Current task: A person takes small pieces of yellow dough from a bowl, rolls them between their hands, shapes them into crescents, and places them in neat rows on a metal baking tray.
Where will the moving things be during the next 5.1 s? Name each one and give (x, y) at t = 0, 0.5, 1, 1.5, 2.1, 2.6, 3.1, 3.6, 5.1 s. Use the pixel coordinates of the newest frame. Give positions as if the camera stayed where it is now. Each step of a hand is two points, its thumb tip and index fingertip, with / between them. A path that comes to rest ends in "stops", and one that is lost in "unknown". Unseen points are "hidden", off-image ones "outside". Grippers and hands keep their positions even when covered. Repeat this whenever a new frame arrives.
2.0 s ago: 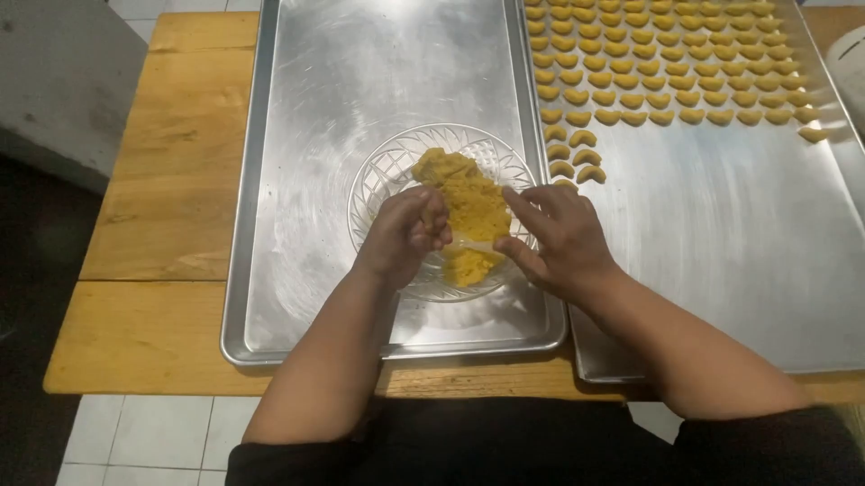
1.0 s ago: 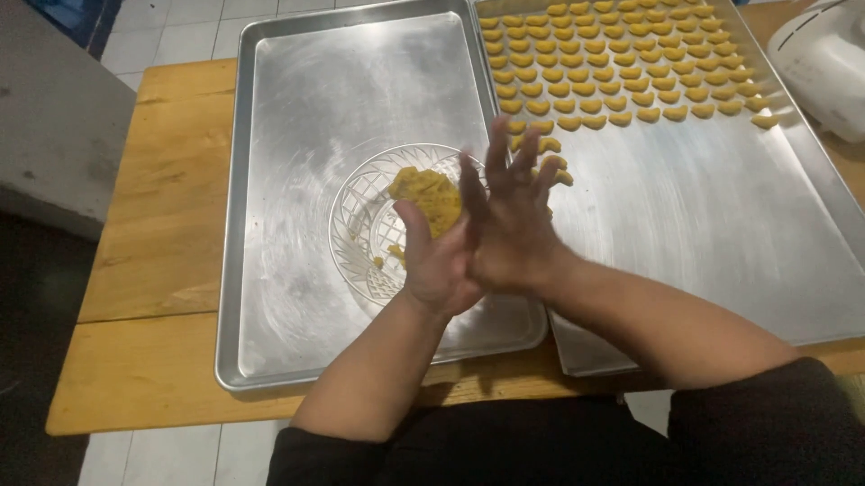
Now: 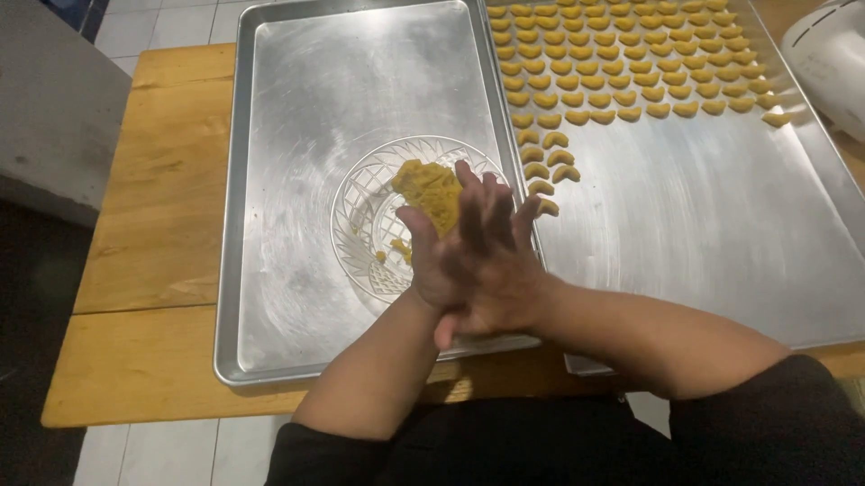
translucent plastic spoon: hidden hidden hidden (446, 247) (446, 247) (446, 247) (446, 247) (446, 247) (451, 274)
small yellow dough piece: hidden hidden (470, 240) (504, 238) (561, 226) (598, 189) (572, 185) (571, 187) (563, 189)
left hand: (403, 207)/(468, 168) (410, 208)/(526, 193) (392, 190)/(505, 160) (469, 196)/(509, 162) (545, 236)/(547, 206) (553, 237)/(564, 214) (539, 226)/(547, 204) (533, 223)/(539, 198) (430, 279)/(412, 284)
right hand: (445, 351)/(439, 249) (468, 173)/(534, 84) (517, 210)/(526, 88) (506, 252)/(501, 230) (550, 236)/(557, 216) (602, 194)/(604, 182) (577, 190)/(579, 181) (581, 195)/(583, 186) (479, 272)/(491, 286)

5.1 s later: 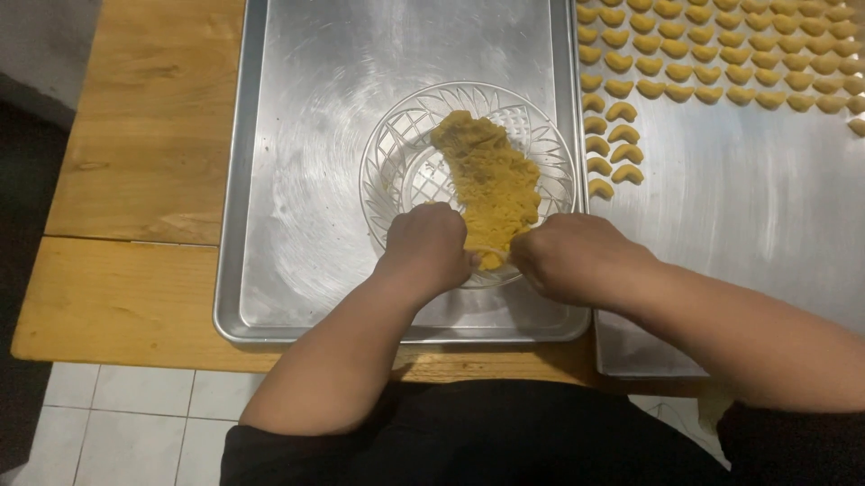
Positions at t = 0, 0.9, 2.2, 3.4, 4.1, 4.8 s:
translucent plastic spoon: (497, 252) (513, 232) (531, 229) (533, 227) (531, 226) (504, 222)
small yellow dough piece: hidden hidden (512, 211) (504, 215) (500, 210) (462, 189)
left hand: (470, 254)/(448, 256) (499, 214)/(509, 199) (512, 211)/(516, 201) (517, 233)/(516, 179) (495, 233)/(504, 197) (480, 204)/(485, 176)
right hand: (529, 255)/(539, 272) (526, 235)/(511, 255) (549, 231)/(527, 249) (549, 229)/(531, 247) (547, 228)/(530, 237) (529, 233)/(518, 210)

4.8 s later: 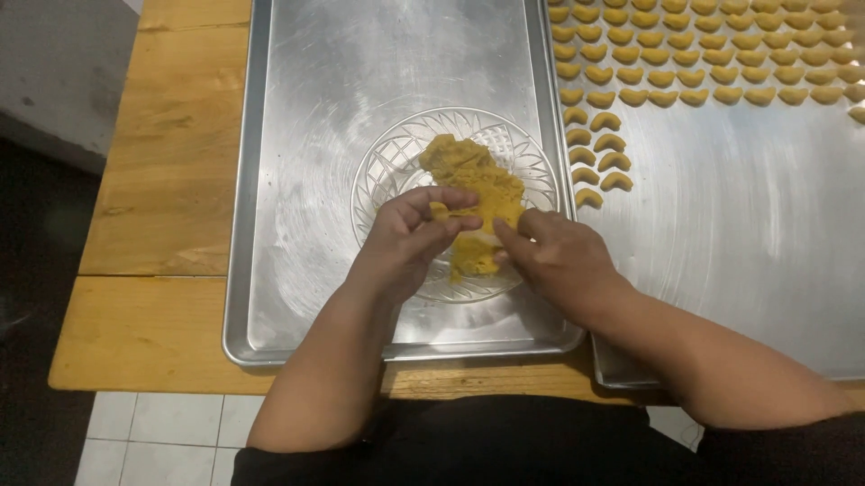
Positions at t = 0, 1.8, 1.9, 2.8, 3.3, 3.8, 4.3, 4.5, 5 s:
translucent plastic spoon: (487, 239) (505, 244) stops
small yellow dough piece: (441, 211) hidden hidden hidden (587, 282) (595, 257) (612, 267) (669, 266) (670, 250)
left hand: (457, 223)/(463, 196) (585, 239)/(623, 190) (504, 223)/(641, 170) (518, 207)/(640, 173) (517, 204)/(616, 207) (491, 186)/(651, 168) (579, 211)/(624, 183) (648, 260)/(663, 240) (662, 285)/(622, 235)
right hand: (513, 248)/(499, 226) (527, 373)/(541, 256) (551, 289)/(626, 148) (548, 300)/(606, 220) (552, 291)/(621, 199) (584, 233)/(670, 93) (607, 277)/(609, 250) (651, 274)/(657, 255) (667, 252)/(671, 244)

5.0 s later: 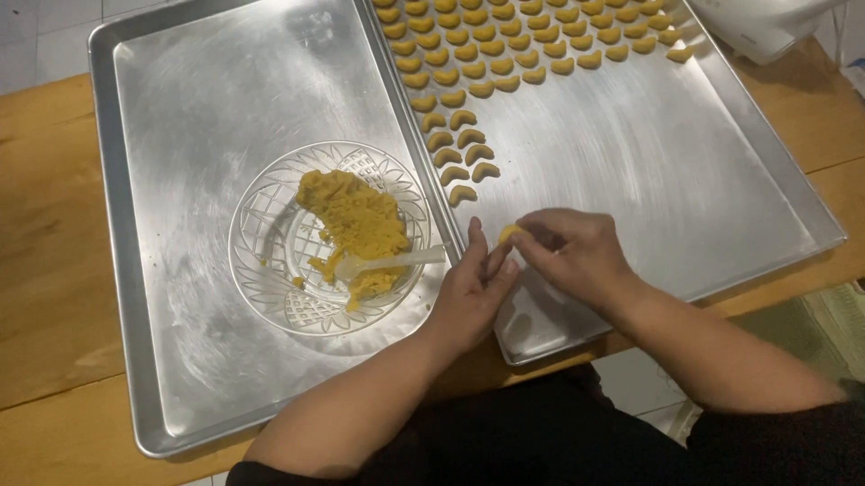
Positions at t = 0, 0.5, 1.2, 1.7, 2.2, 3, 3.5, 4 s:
translucent plastic spoon: (392, 262) (392, 262) (392, 262) (392, 262) (392, 262) (389, 263) (377, 251) (380, 278)
small yellow dough piece: (510, 232) (488, 190) (489, 187) hidden hidden (488, 189) stops
left hand: (512, 266)/(481, 226) (519, 279)/(512, 252) (513, 279)/(503, 240) (514, 283)/(504, 242) (510, 286)/(503, 242) (378, 279)/(382, 244) (338, 311)/(333, 294) (343, 304)/(338, 299)
right hand: (513, 233)/(518, 224) (494, 186)/(494, 178) (495, 191)/(496, 176) (471, 203)/(466, 187) (461, 200)/(464, 189) (401, 262)/(397, 245) (414, 259)/(408, 253) (398, 282)/(412, 283)

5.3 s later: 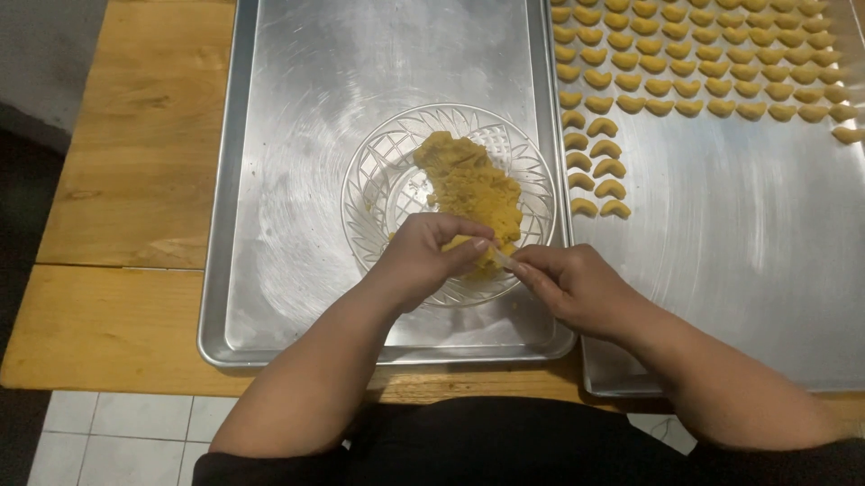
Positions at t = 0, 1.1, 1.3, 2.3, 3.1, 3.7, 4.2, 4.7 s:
translucent plastic spoon: (501, 258) (516, 256) (516, 257) (505, 229) (494, 250) (549, 261) stops
left hand: (485, 240)/(492, 228) (492, 245)/(495, 235) (484, 238)/(485, 235) (452, 238)/(474, 203) (462, 225)/(475, 218) (514, 196)/(518, 230) (616, 183)/(738, 185) (583, 223)/(708, 239)
right hand: (519, 265)/(499, 268) (530, 257)/(505, 268) (527, 255)/(501, 266) (531, 257)/(517, 243) (524, 247)/(522, 220) (589, 240)/(611, 169) (579, 364)/(605, 232) (593, 307)/(687, 201)

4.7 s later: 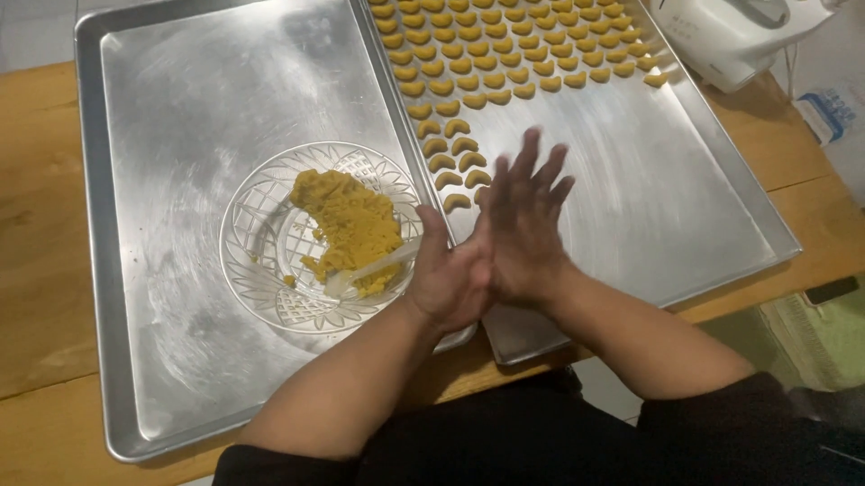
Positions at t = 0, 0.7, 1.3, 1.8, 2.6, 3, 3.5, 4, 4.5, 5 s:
small yellow dough piece: hidden hidden (472, 282) (472, 259) (533, 232) (528, 234) (518, 149) (482, 114) stops
left hand: (416, 218)/(527, 200) (411, 219)/(510, 184) (424, 215)/(524, 169) (392, 207)/(498, 179) (522, 247)/(530, 228) (521, 243)/(528, 234) (518, 234)/(510, 213) stops
right hand: (453, 288)/(484, 175) (427, 308)/(475, 213) (444, 275)/(500, 179) (479, 273)/(493, 228) (530, 239)/(536, 227) (529, 239)/(532, 221) (523, 151)/(524, 140) (487, 116)/(484, 105) (492, 118)/(492, 104) (497, 115)/(502, 95)

